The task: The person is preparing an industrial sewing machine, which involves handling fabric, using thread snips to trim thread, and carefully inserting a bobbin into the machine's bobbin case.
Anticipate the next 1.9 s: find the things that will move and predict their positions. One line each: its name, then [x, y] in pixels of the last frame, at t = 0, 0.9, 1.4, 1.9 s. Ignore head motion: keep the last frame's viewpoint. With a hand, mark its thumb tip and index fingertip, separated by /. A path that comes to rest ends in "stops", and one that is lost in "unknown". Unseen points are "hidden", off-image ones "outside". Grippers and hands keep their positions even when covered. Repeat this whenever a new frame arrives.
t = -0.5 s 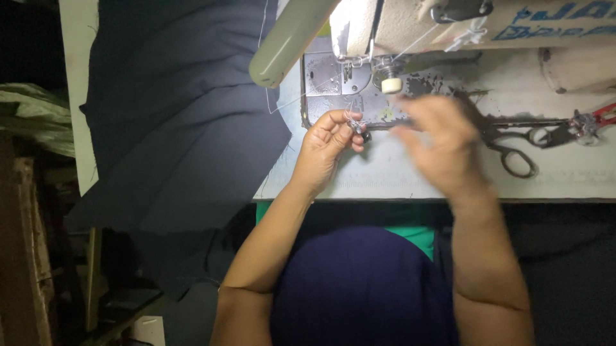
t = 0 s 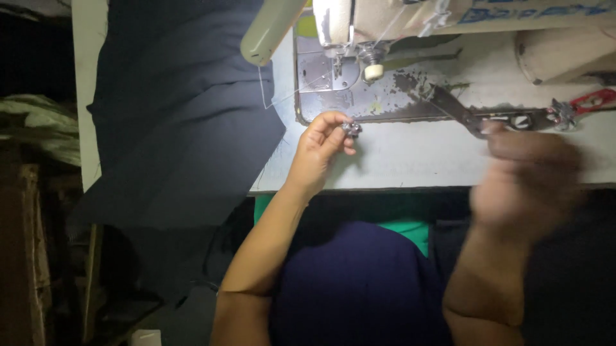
small metal bobbin: [351, 130] [367, 141] [364, 140] [455, 147]
left hand: [345, 129]/[349, 120] [362, 139]/[367, 120] [360, 137]/[365, 118] [442, 145]/[440, 134]
right hand: [525, 146]/[509, 150] [559, 144]/[540, 97] [502, 135]/[493, 148] [470, 143]/[476, 126]

